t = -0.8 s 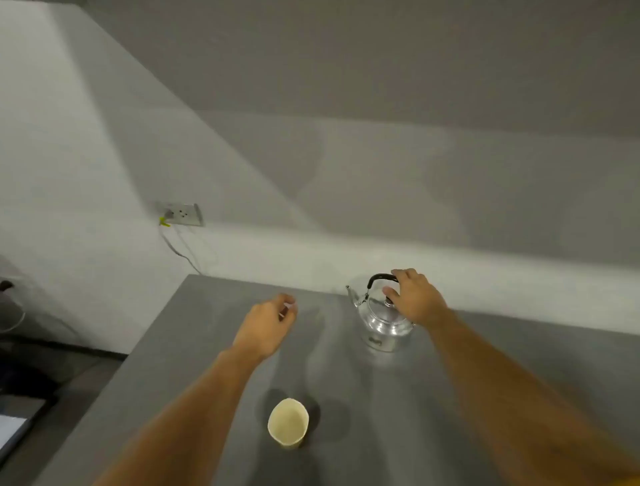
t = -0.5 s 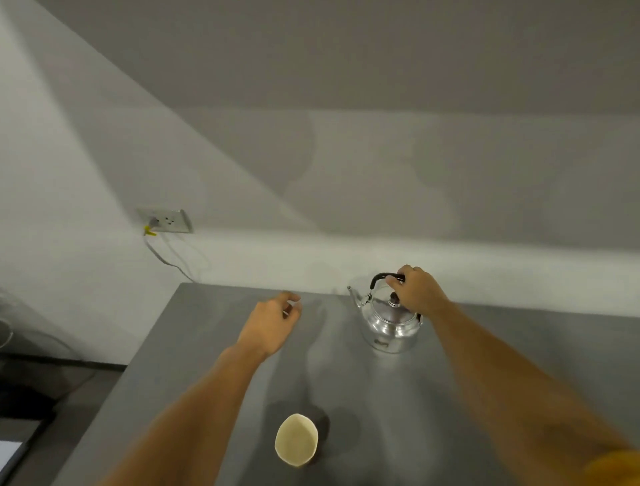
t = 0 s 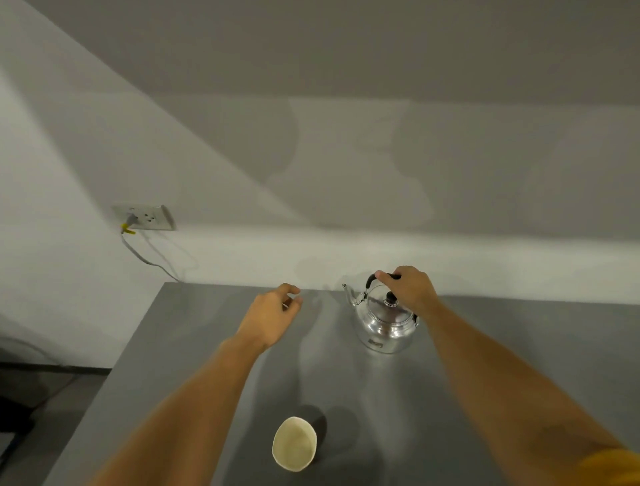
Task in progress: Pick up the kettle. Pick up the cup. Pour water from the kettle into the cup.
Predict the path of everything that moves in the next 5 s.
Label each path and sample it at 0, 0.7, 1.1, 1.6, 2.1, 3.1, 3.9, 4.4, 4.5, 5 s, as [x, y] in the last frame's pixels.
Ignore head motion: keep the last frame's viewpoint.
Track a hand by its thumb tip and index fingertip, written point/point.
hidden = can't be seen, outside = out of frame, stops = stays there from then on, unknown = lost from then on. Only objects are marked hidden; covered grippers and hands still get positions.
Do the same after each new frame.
silver kettle with black handle: [384, 321] [380, 389] [376, 441] [382, 465] [384, 438] [384, 420] stops
cream paper cup: [294, 444] [294, 444] [297, 443] [301, 440] [301, 439] [302, 433] [303, 430] stops
left hand: [298, 295]/[298, 292] [299, 407]/[291, 386] outside/[299, 430] [316, 484]/[300, 435] stops
right hand: [378, 271]/[393, 289] [368, 327]/[395, 353] [353, 374]/[382, 395] [335, 415]/[376, 427] [311, 426]/[343, 423] [302, 428]/[332, 431] [297, 430]/[326, 421] [295, 431]/[325, 424] [295, 430]/[323, 422] [297, 428]/[325, 430]

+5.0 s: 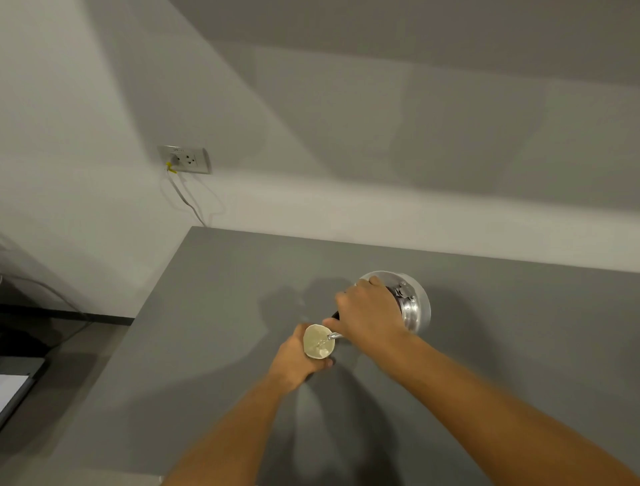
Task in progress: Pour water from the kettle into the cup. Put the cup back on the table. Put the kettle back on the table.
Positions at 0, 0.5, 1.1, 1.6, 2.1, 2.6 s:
silver kettle with black handle: [396, 305] [388, 335] [397, 329] [399, 285] [389, 250] [388, 250]
left hand: [333, 365]/[322, 334] [335, 366]/[322, 334] [332, 325]/[321, 313] [326, 272]/[318, 270] [333, 228]/[324, 227] [332, 227]/[323, 226]
right hand: [328, 310]/[351, 310] [345, 303]/[374, 309] [371, 284]/[402, 295] [387, 240]/[415, 254] [380, 211]/[395, 226] [383, 208]/[397, 224]

